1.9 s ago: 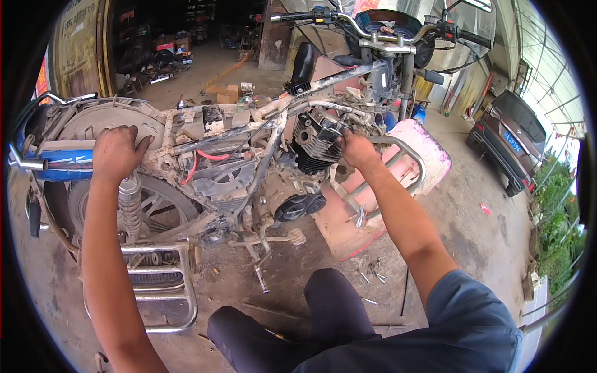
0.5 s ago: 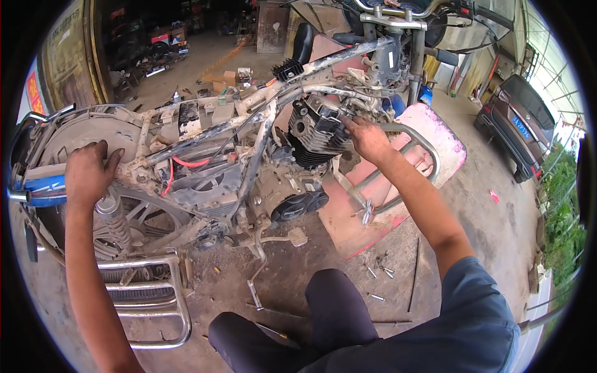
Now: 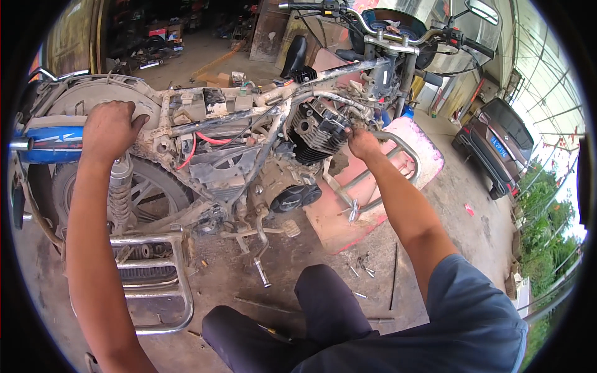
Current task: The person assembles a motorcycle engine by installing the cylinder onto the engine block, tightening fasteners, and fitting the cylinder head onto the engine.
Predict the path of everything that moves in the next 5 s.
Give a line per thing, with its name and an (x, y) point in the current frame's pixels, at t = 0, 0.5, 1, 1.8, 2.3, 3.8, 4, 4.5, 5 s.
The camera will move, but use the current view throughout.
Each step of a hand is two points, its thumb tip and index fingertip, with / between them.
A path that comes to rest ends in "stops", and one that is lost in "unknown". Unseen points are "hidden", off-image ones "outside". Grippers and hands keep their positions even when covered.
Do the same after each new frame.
left hand: (144, 117)/(127, 118) (145, 115)/(134, 115) (139, 116)/(124, 120) (143, 116)/(126, 118) (146, 114)/(133, 113) (131, 116)/(115, 120) (135, 116)/(120, 119) (133, 116)/(116, 121) (131, 115)/(115, 121)
right hand: (348, 129)/(353, 132) (346, 132)/(354, 136) (344, 135)/(345, 131) (338, 133)/(347, 133) (338, 123)/(351, 128) (345, 141)/(345, 139) (362, 135)/(361, 136) (364, 145)/(363, 142) (356, 146)/(353, 143)

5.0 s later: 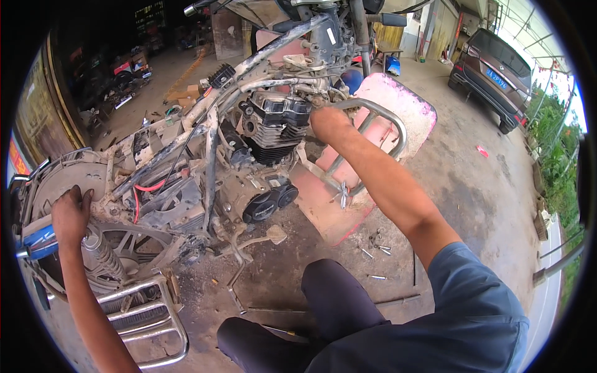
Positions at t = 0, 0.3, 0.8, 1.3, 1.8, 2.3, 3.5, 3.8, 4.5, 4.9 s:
small metal wrench: (311, 110) (321, 107) (318, 111) (315, 111) (318, 111) (320, 110) (321, 112) (318, 115) (325, 114) (321, 110)
left hand: (86, 193)/(77, 203) (87, 192)/(78, 202) (86, 195)/(77, 205) (85, 195)/(76, 204) (87, 194)/(77, 204) (91, 189)/(80, 197) (86, 194)/(77, 205) (85, 195)/(76, 206) (93, 187)/(84, 193) (90, 190)/(81, 198)
right hand: (321, 125)/(318, 122) (327, 128)/(328, 120) (326, 129)/(327, 118) (329, 121)/(326, 112) (331, 120)/(328, 112) (328, 123)/(326, 116) (335, 120)/(328, 113) (325, 120)/(328, 118) (330, 115)/(339, 114) (331, 116)/(333, 115)

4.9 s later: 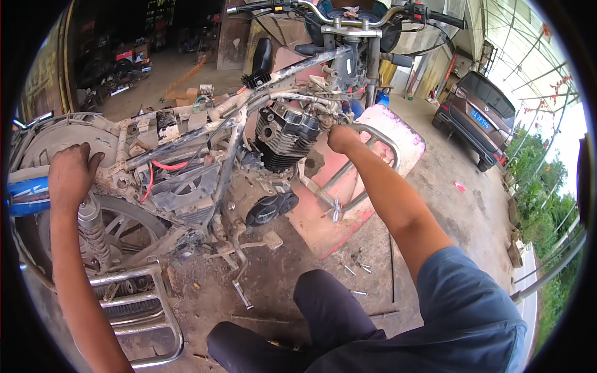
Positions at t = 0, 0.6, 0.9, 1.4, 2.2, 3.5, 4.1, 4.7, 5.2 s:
small metal wrench: (327, 131) (323, 132) (323, 132) (323, 132) (326, 131) (327, 125) (307, 118) (297, 124) (303, 123)
left hand: (97, 154)/(84, 160) (87, 158)/(74, 167) (85, 159)/(72, 168) (84, 156)/(71, 163) (93, 150)/(78, 157) (97, 154)/(82, 161) (94, 155)/(80, 163) (96, 155)/(81, 161) (99, 150)/(86, 153)
right hand: (336, 137)/(336, 137) (332, 139)/(332, 136) (332, 138)/(332, 135) (335, 139)/(334, 135) (329, 129)/(333, 130) (333, 132)/(336, 130) (315, 133)/(309, 124) (300, 130)/(311, 133) (300, 121)/(312, 128)

